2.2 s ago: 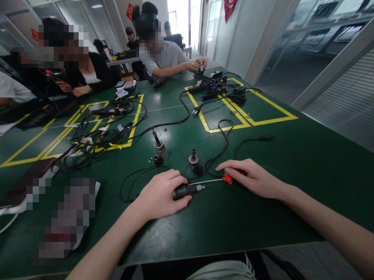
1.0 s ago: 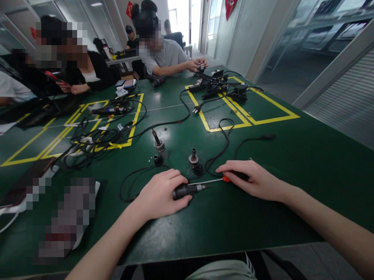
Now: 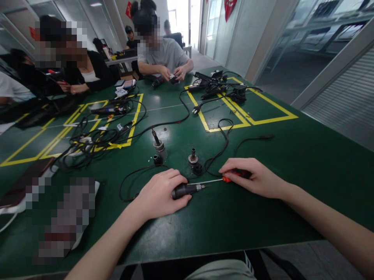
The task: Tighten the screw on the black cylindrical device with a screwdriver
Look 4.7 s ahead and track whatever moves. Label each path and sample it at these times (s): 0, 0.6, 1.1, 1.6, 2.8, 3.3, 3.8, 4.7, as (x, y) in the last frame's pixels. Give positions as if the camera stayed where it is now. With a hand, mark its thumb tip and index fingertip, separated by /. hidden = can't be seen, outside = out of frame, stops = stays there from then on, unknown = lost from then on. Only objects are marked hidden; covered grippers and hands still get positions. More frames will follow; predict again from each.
right hand: (225, 173)/(220, 176) (222, 175)/(215, 174) (221, 174)/(215, 173) (221, 170)/(215, 172) (222, 174)/(216, 175) (223, 179)/(216, 170) stops

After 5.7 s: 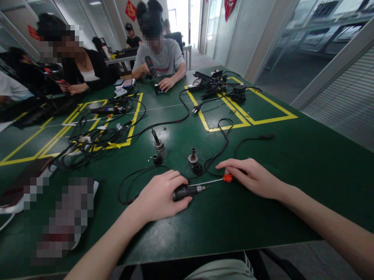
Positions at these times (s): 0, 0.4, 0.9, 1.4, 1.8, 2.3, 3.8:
right hand: (225, 166)/(214, 170) (226, 166)/(214, 170) (227, 166)/(215, 170) (224, 171)/(216, 174) (224, 175)/(219, 181) (222, 179)/(226, 185) (221, 179)/(221, 182)

